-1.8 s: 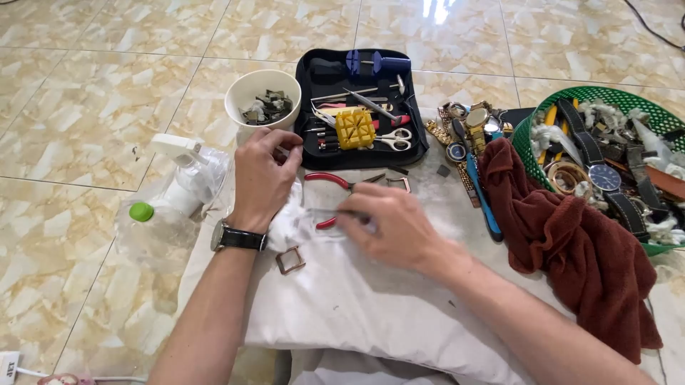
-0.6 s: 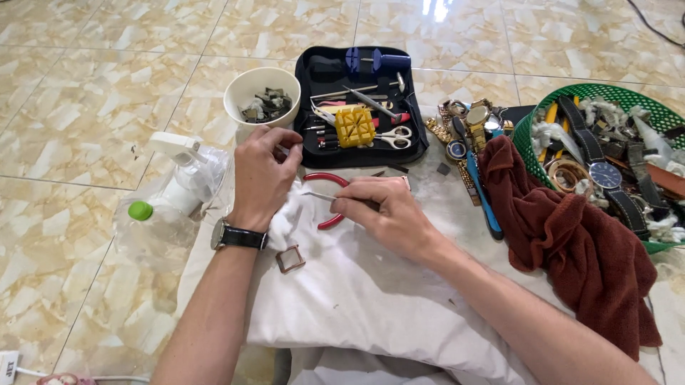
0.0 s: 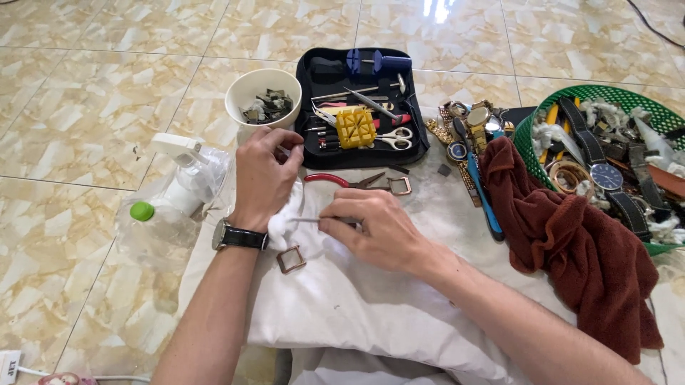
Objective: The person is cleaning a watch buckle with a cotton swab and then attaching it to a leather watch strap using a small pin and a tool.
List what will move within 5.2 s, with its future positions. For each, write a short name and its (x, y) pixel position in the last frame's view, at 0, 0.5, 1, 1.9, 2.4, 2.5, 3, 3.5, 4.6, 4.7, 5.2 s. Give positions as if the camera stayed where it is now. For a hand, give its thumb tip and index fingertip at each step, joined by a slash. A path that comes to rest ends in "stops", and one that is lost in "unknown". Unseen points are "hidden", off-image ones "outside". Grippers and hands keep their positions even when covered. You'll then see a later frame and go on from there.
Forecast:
metal tweezers: (323, 220) (314, 221) (320, 225) (306, 221) (345, 162) (347, 162) (353, 156) (356, 157) (336, 157) stops
small cotton tuft: hidden hidden hidden (271, 222) (323, 147) (324, 147) (327, 138) (326, 138) (311, 138) stops
left hand: (300, 148)/(302, 143) (299, 148)/(301, 142) (299, 148)/(302, 142) (300, 147)/(302, 141) (306, 150)/(315, 136) (318, 170)/(327, 128) (320, 131)/(323, 137) (309, 127)/(319, 139) (325, 149)/(310, 120) (323, 149)/(308, 118) (328, 152)/(306, 116)
right hand: (321, 223)/(322, 227) (316, 222)/(319, 231) (319, 231)/(316, 225) (311, 220)/(309, 225) (349, 173)/(340, 170) (350, 172)/(342, 171) (358, 167)/(350, 164) (361, 167)/(352, 163) (338, 164)/(334, 158) stops

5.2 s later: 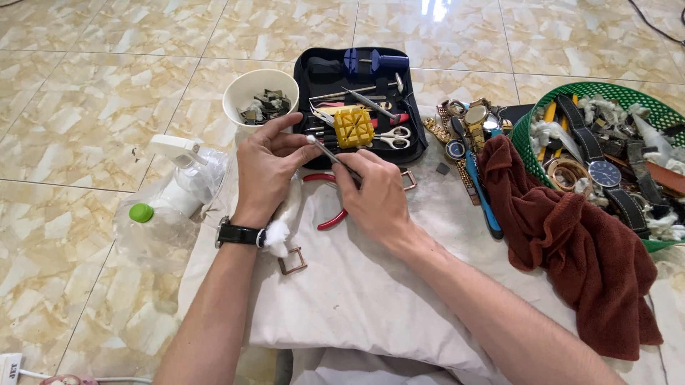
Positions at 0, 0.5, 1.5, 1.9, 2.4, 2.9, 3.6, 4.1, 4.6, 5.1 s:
metal tweezers: (334, 158) (337, 156) (337, 155) (336, 156) (337, 156) (289, 156) (264, 172) (266, 172) (263, 175) (270, 166)
small cotton tuft: (310, 139) (314, 136) (314, 135) (314, 137) (313, 136) (256, 136) (233, 160) (234, 159) (230, 164) (239, 152)
clear plastic bottle with green cap: (152, 232) (152, 232) (152, 232) (152, 232) (152, 232) (152, 232) (167, 234) (169, 229) (155, 200) (152, 173)
left hand: (324, 153)/(301, 117) (308, 132)/(314, 128) (309, 134)/(311, 128) (309, 135)/(312, 129) (283, 138)/(292, 132) (235, 140)/(243, 124) (169, 224)/(196, 213) (160, 212)/(185, 212) (162, 168)/(181, 179) (172, 147)/(180, 149)
right hand: (335, 166)/(329, 161) (340, 164)/(332, 153) (340, 161)/(331, 155) (339, 161)/(330, 159) (342, 162)/(332, 156) (297, 164)/(285, 154) (274, 179)/(260, 174) (276, 177)/(261, 170) (270, 180)/(257, 175) (281, 171)/(266, 169)

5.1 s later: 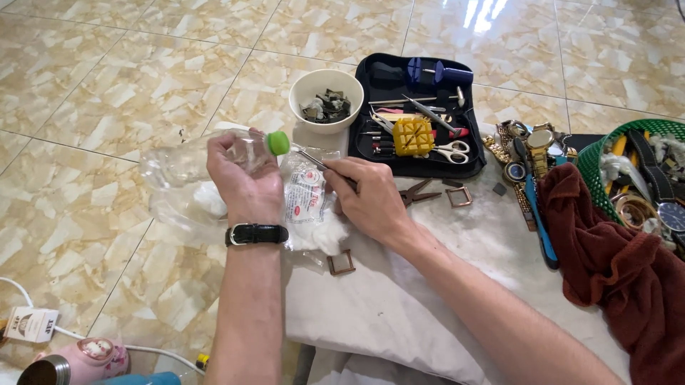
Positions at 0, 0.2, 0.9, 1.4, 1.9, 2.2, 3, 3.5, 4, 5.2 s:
clear plastic bottle with green cap: (209, 158) (203, 149) (214, 148) (210, 140) (211, 138) (211, 138) (210, 141) (209, 139) stops
left hand: (226, 134)/(231, 136) (215, 125)/(228, 126) (236, 122)/(238, 138) (240, 120)/(236, 139) (237, 123)/(235, 137) (235, 119)/(235, 136) (231, 120)/(236, 137) stops
right hand: (332, 172)/(318, 168) (334, 171)/(320, 168) (337, 171)/(325, 176) (339, 171)/(326, 177) (338, 172)/(325, 176) (336, 172)/(326, 183) (336, 173)/(322, 174) stops

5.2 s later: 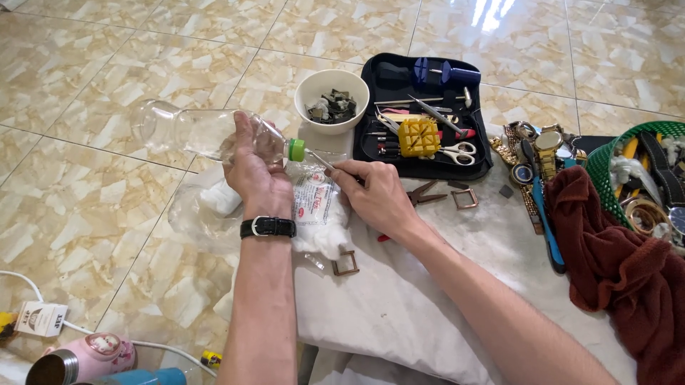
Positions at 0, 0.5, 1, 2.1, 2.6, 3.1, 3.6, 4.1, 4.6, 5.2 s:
metal tweezers: (330, 167) (330, 167) (327, 172) (394, 165) (496, 186) (497, 189) (494, 188) (490, 190) stops
small cotton tuft: (306, 150) (304, 150) (301, 157) (367, 147) (474, 164) (472, 168) (469, 168) (466, 170) stops
clear plastic bottle with green cap: (213, 135) (228, 166) (211, 205) (207, 219) stops
red-handled pliers: (412, 197) (412, 197) (412, 197) (412, 197) (412, 197) (425, 188) (435, 187) (427, 191) (423, 188) (423, 187)
left hand: (236, 116)/(238, 137) (230, 129)/(244, 146) (215, 187)/(238, 177) (302, 100)/(298, 100) (457, 162)/(447, 161) (430, 196)/(420, 181) (439, 196)/(436, 182) (437, 203)/(426, 183) (432, 198)/(416, 184) (436, 196)/(419, 184)
right hand: (339, 176)/(325, 171) (334, 177)/(322, 171) (334, 179)/(319, 171) (402, 174)/(390, 164) (499, 190)/(491, 179) (502, 193)/(493, 181) (499, 193)/(489, 181) stops

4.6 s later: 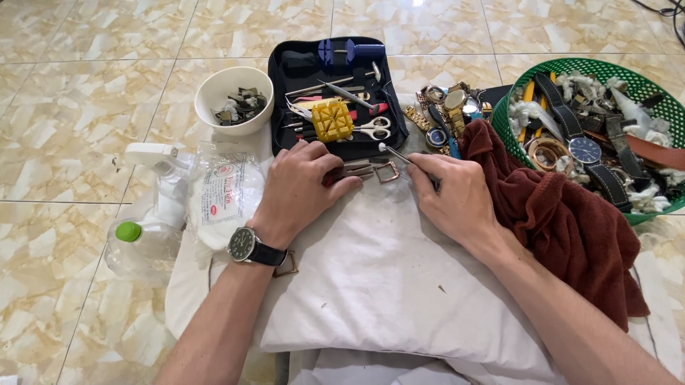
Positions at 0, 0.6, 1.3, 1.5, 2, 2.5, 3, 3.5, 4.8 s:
rose-gold watch buckle: (386, 172) (386, 172) (388, 173) (382, 164) (382, 161) stops
left hand: (359, 179)/(343, 169) (362, 176)/(348, 168) (364, 177)/(345, 172) (358, 171)/(338, 168) (356, 171)/(342, 165) (354, 171)/(343, 163) (347, 178)/(333, 154) (351, 172)/(349, 165) (359, 172)/(344, 171)

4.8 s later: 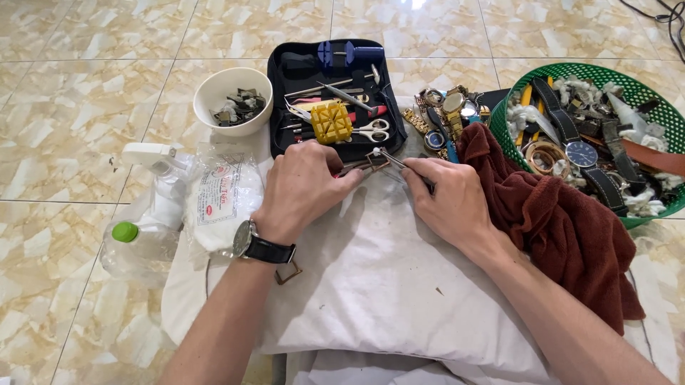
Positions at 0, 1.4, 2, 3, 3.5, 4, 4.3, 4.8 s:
left hand: (356, 176)/(341, 174) (339, 178)/(334, 164) (341, 163)/(334, 148) (345, 159)/(347, 151) (346, 166)/(349, 153) (353, 170)/(336, 152) stops

